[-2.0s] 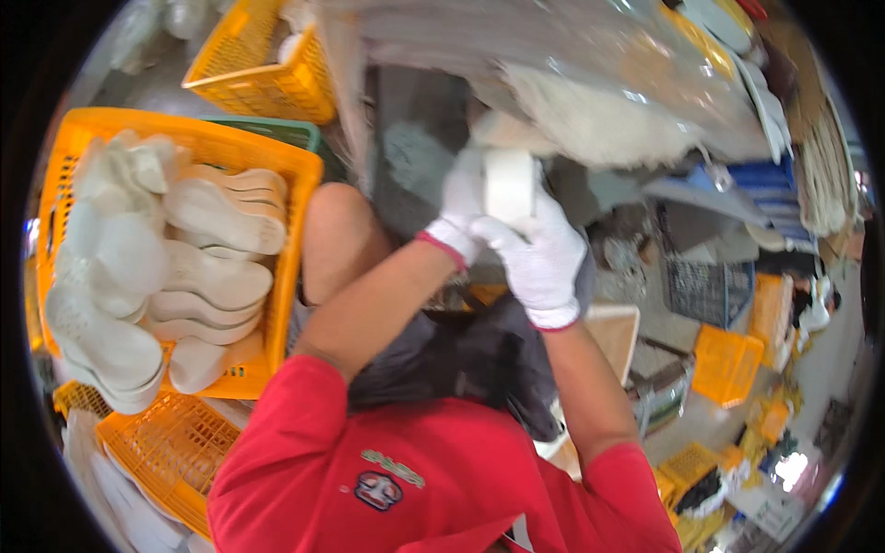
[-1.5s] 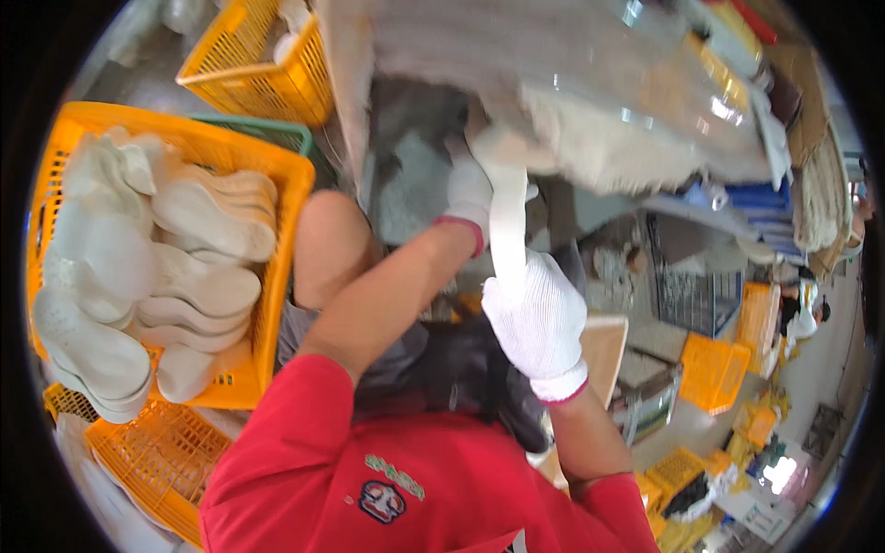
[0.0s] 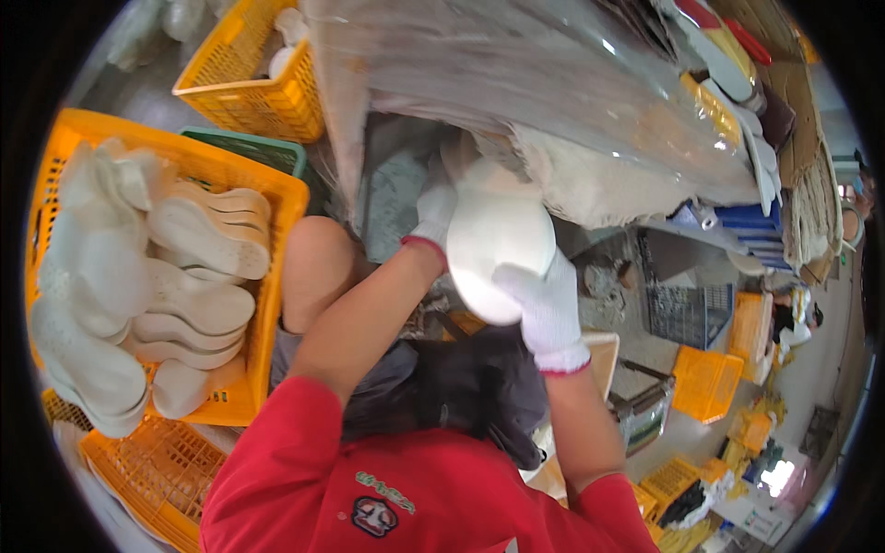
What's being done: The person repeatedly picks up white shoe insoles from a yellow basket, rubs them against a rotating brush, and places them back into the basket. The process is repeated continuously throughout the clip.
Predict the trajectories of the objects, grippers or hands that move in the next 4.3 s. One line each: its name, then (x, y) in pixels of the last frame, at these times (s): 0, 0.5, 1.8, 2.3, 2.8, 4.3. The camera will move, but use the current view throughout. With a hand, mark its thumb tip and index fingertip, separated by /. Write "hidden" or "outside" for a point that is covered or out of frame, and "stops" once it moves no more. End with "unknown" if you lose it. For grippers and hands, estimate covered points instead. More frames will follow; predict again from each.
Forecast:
white shoe insole: (207, 238) (207, 238) (328, 301) (476, 349) (531, 313) (547, 191)
white shoe insole: hidden hidden (344, 320) (225, 247) (255, 266) (255, 266)
left hand: (452, 174)/(489, 172) (296, 230)/(279, 228) (300, 387)/(300, 365) (226, 280)/(218, 257) (512, 273)/(509, 251) (539, 168)/(528, 174)
right hand: (502, 287)/(506, 243) (560, 374)/(570, 346) (316, 386)/(334, 256) (579, 364)/(590, 314) (557, 397)/(573, 361) (583, 218)/(615, 199)

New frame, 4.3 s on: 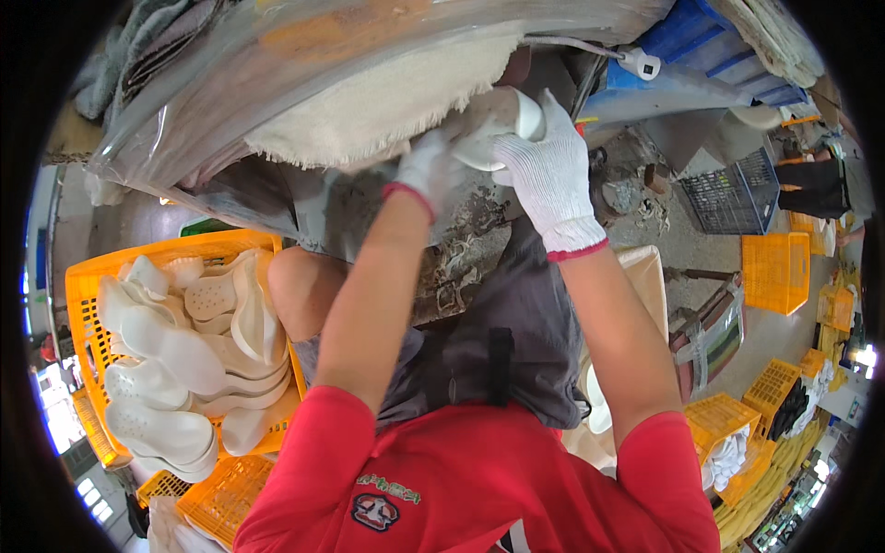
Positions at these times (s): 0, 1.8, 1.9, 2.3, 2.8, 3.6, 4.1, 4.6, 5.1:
white shoe insole: (487, 127) (400, 210) (398, 225) (399, 196) (409, 176) (377, 180) (425, 216) hidden hidden
white shoe insole: hidden hidden hidden hidden hidden hidden hidden (240, 312) (223, 339)
left hand: (456, 111)/(462, 121) (382, 118)/(439, 115) (386, 133)/(452, 128) (386, 129)/(426, 111) (380, 156)/(409, 140) (401, 116)/(429, 125) (405, 143)/(436, 132) (238, 325)/(234, 323) (227, 369)/(219, 366)
right hand: (504, 137)/(544, 101) (380, 215)/(390, 211) (392, 247)/(406, 186) (413, 222)/(431, 173) (398, 201)/(409, 173) (415, 219)/(418, 200) (491, 252)/(483, 221) (622, 333)/(627, 319) (448, 364)/(429, 326)

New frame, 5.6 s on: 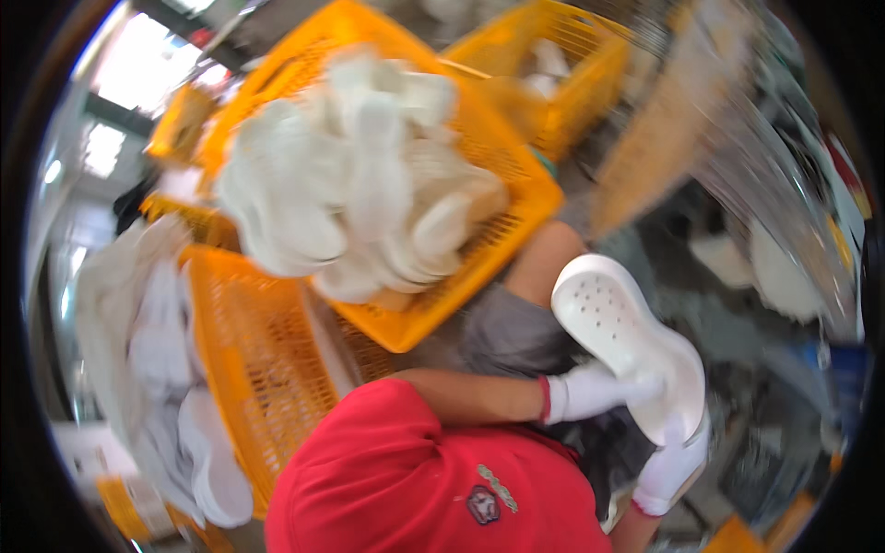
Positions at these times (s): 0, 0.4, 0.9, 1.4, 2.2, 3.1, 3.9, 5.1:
white shoe insole: (633, 346) (732, 389) (679, 296) (747, 334) (728, 324) (687, 301) (683, 310) (689, 322)
left hand: (646, 374)/(655, 353) (731, 332)/(730, 326) (658, 294)/(642, 251) (741, 308)/(733, 295) (722, 307)/(723, 312) (685, 264)/(698, 275) (678, 238)/(710, 268) (691, 247)/(709, 256)
right hand: (670, 410)/(690, 383) (706, 434)/(738, 420) (747, 302)/(741, 295) (738, 352)/(776, 347) (695, 380)/(710, 349) (673, 312)/(684, 296) (662, 339)/(690, 308) (679, 299)/(690, 272)

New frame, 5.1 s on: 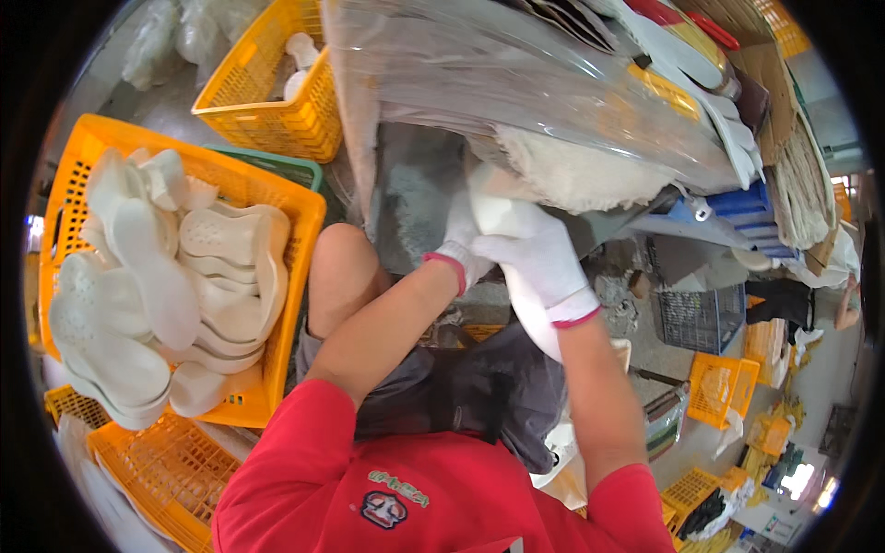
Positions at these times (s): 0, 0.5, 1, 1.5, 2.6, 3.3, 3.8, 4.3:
white shoe insole: (514, 256) (503, 229) (527, 259) hidden hidden hidden hidden hidden
white shoe insole: (108, 353) (108, 353) (108, 353) (99, 359) (218, 357) (286, 343) (498, 334) (547, 282)
white shoe insole: hidden hidden hidden hidden (254, 324) (319, 334) (213, 269) (213, 276)
white shoe insole: hidden hidden hidden hidden (295, 246) (239, 302) (266, 264) (266, 264)
left hand: (484, 176)/(510, 174) (490, 161)/(528, 179) (510, 188)/(525, 199) (89, 328)/(67, 344) (193, 350)/(202, 320) (254, 339)/(268, 321) (188, 251)/(169, 238) (530, 247)/(519, 245)
right hand: (479, 248)/(484, 209) (505, 285)/(519, 266) (524, 323)/(525, 298) (580, 359)/(585, 347) (358, 464)/(327, 318) (317, 407)/(300, 361) (515, 341)/(493, 326) (568, 362)/(577, 336)

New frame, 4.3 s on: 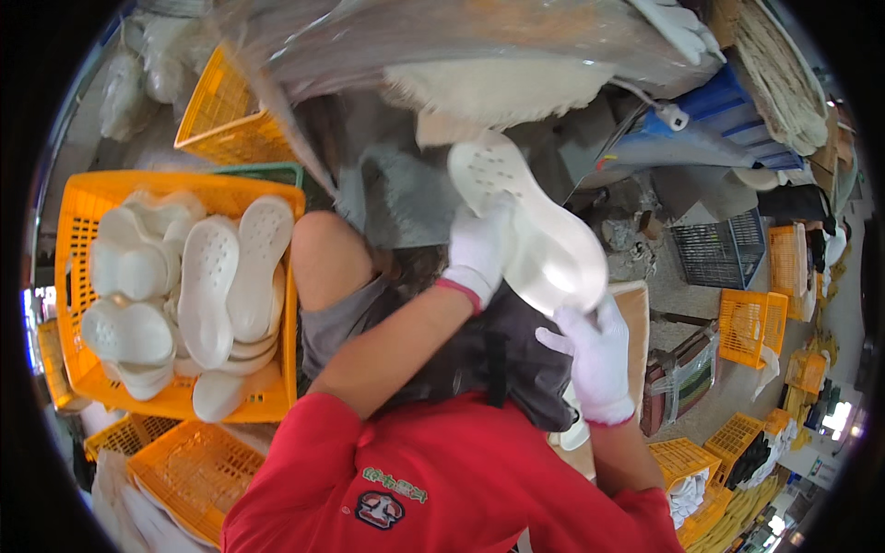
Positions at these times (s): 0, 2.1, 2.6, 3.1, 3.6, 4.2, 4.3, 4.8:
white shoe insole: (532, 228) (531, 147) (462, 193) (453, 159) (458, 215) (456, 172) (455, 161) (465, 214)
left hand: (505, 195)/(499, 196) (491, 165)/(502, 164) (429, 143)/(477, 148) (465, 157)/(460, 150) (422, 141)/(484, 145) (441, 146)/(460, 140) (428, 148)/(451, 140) (457, 143)/(473, 143)
right hand: (562, 306)/(572, 278) (531, 215)/(539, 176) (470, 238)/(457, 201) (438, 191)/(447, 167) (448, 269)/(461, 214) (449, 211)/(478, 177) (438, 199)/(466, 169) (459, 254)/(472, 222)

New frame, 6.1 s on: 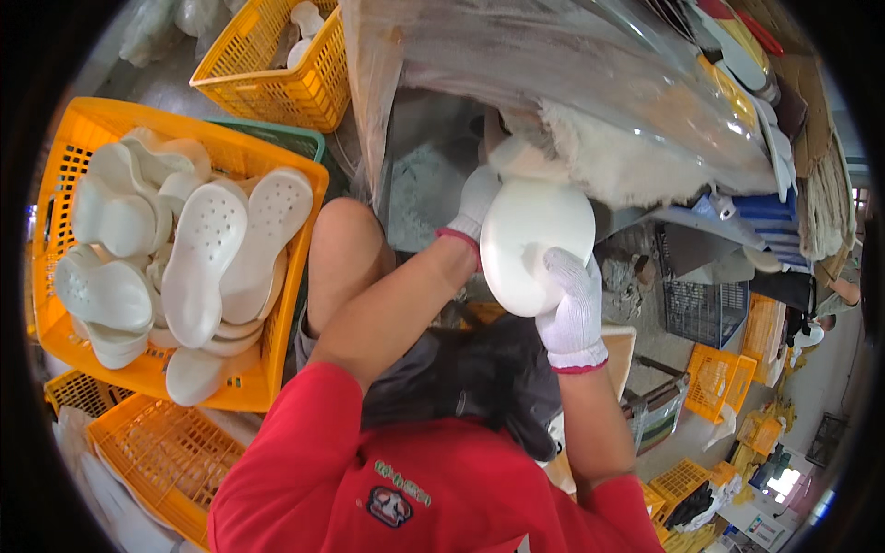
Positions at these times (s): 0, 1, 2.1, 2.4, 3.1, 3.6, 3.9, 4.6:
white shoe insole: (536, 242) (478, 216) hidden hidden hidden hidden hidden hidden
white shoe insole: (202, 263) (202, 263) (194, 259) (410, 281) (565, 195) (564, 267) (617, 223) (538, 266)
left hand: (507, 156)/(534, 150) (448, 134)/(463, 133) (218, 235)/(174, 211) (318, 243)/(318, 211) (523, 163)/(512, 153) (574, 226)/(566, 208) (581, 183)/(579, 183) (554, 226)/(539, 211)
right hand: (550, 254)/(546, 217) (501, 222)/(486, 201) (596, 384)/(605, 366) (499, 386)/(534, 328) (611, 214)/(609, 187) (583, 215)/(592, 190) (610, 253)/(668, 231) (588, 185)/(598, 173)

